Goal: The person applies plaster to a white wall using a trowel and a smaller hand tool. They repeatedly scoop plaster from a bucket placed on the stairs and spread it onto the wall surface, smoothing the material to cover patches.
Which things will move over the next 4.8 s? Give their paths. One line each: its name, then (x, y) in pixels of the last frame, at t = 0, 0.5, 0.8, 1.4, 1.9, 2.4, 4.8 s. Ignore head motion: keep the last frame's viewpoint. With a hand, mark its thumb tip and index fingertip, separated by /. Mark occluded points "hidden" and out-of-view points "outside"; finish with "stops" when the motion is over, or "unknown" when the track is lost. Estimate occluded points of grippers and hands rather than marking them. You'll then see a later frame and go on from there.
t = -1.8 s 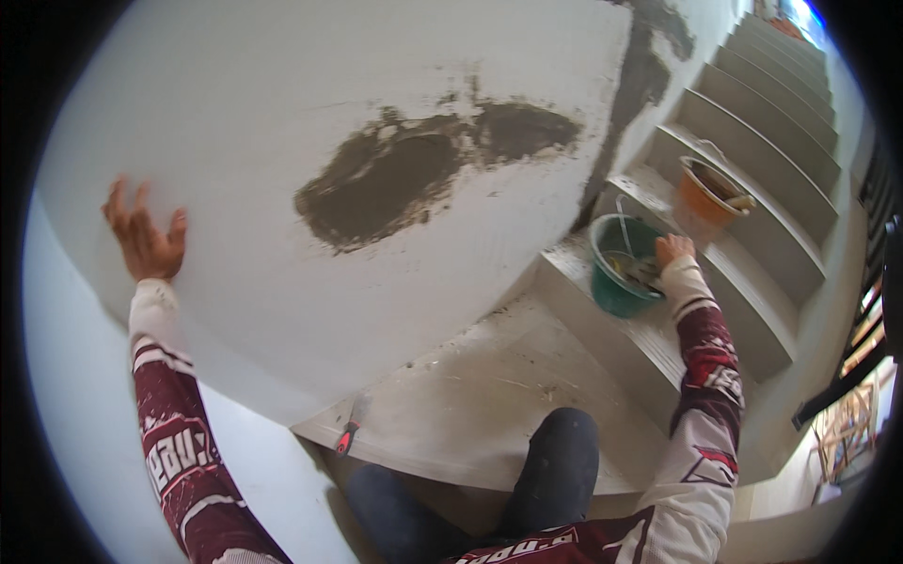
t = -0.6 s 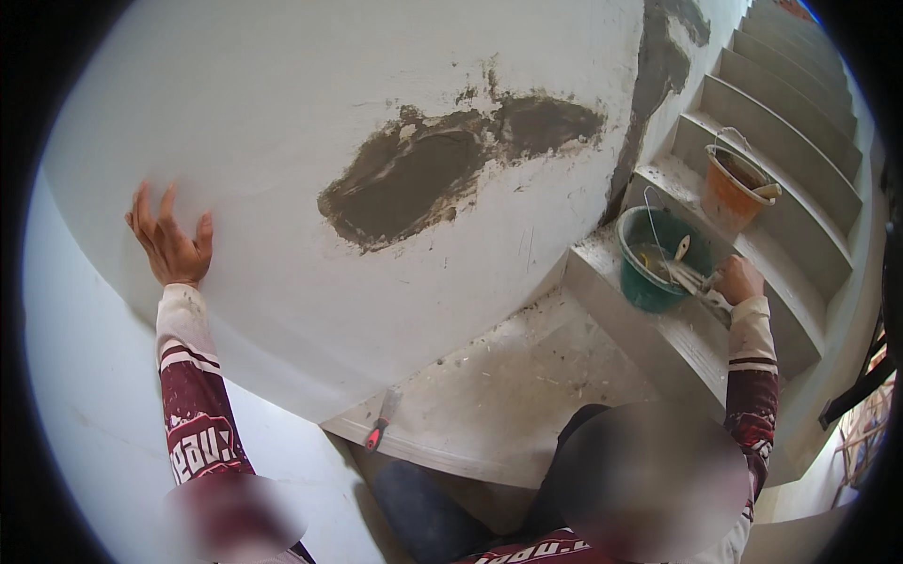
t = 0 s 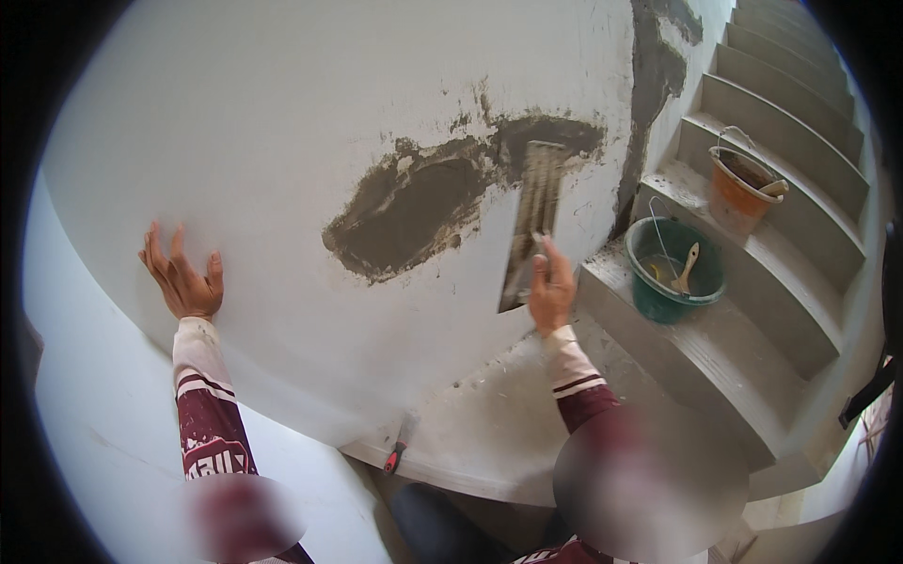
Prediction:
rectangular plastering trowel: (532, 226) (532, 155) (545, 169) (544, 178) (510, 154) (491, 214) (566, 143)
right hand: (539, 257)/(547, 237) (533, 178)/(534, 162) (539, 185)/(540, 173) (542, 189)/(544, 179) (521, 183)/(522, 168) (498, 229)/(499, 211) (574, 146)/(570, 149)

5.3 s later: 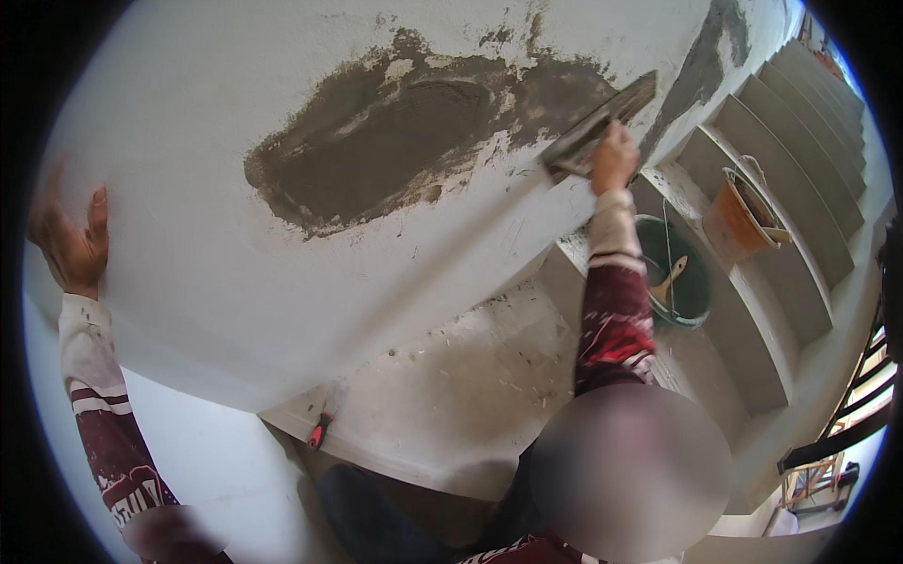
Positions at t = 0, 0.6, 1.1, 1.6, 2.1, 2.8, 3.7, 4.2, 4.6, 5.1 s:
rectangular plastering trowel: (601, 127) (564, 172) (497, 197) (592, 157) (783, 253) (793, 250) (767, 362) (604, 374) (674, 331) (675, 283)
orange plaster bucket: (742, 219) (742, 219) (742, 219) (742, 219) (742, 219) (742, 242) (650, 320) (518, 384) (546, 395) (546, 395)
small wooden-handled trowel: (784, 239) (784, 239) (784, 239) (784, 239) hidden hidden (690, 338) (543, 387) (563, 394) (563, 394)
right hand: (608, 129)/(600, 130) (564, 179)/(559, 178) (492, 213)/(502, 198) (605, 159)/(618, 152) (784, 253)/(778, 240) (780, 247)/(778, 241) (740, 364)/(729, 346) (585, 377)/(567, 375) (692, 363)/(699, 354) (697, 278)/(702, 267)

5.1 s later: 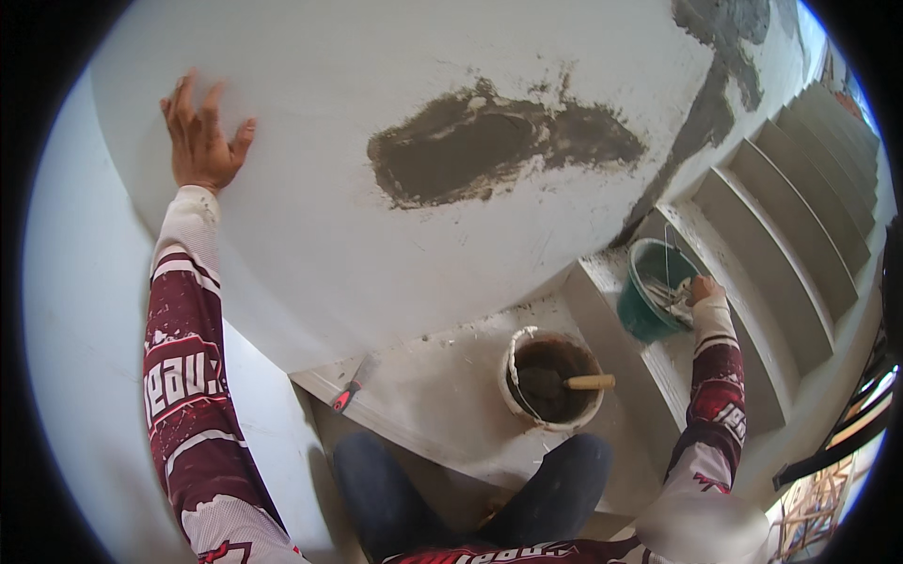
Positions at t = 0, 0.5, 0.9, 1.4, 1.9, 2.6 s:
rectangular plastering trowel: (673, 299) (689, 314) (725, 281) (440, 213) (426, 191) (464, 184)
right hand: (693, 294)/(698, 286) (720, 298)/(722, 289) (736, 303)/(750, 285) (434, 241)/(448, 218) (424, 211)/(435, 188) (447, 215)/(458, 193)

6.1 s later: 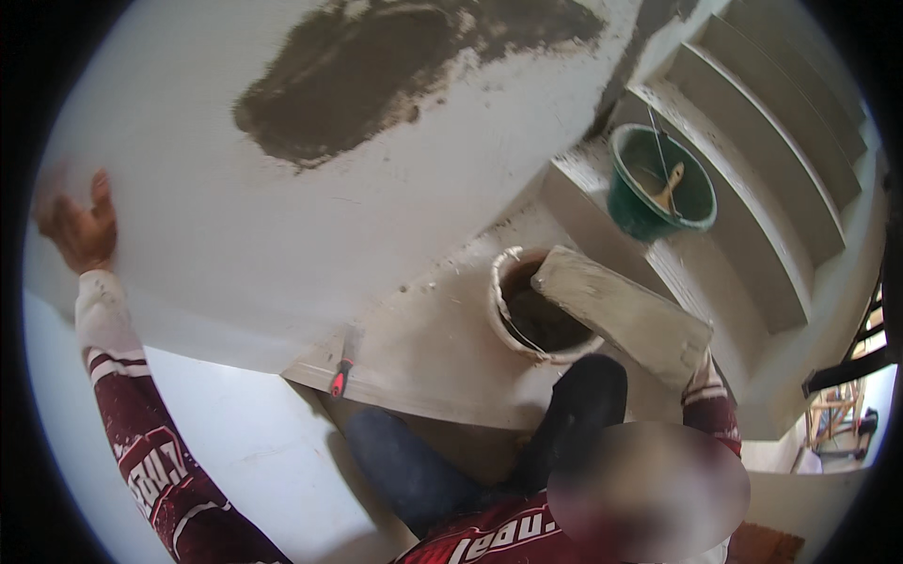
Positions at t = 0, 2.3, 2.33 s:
rectangular plastering trowel: (622, 312) (346, 246) (344, 267)
right hand: (646, 318)/(638, 306) (351, 288)/(355, 257) (352, 295)/(356, 263)

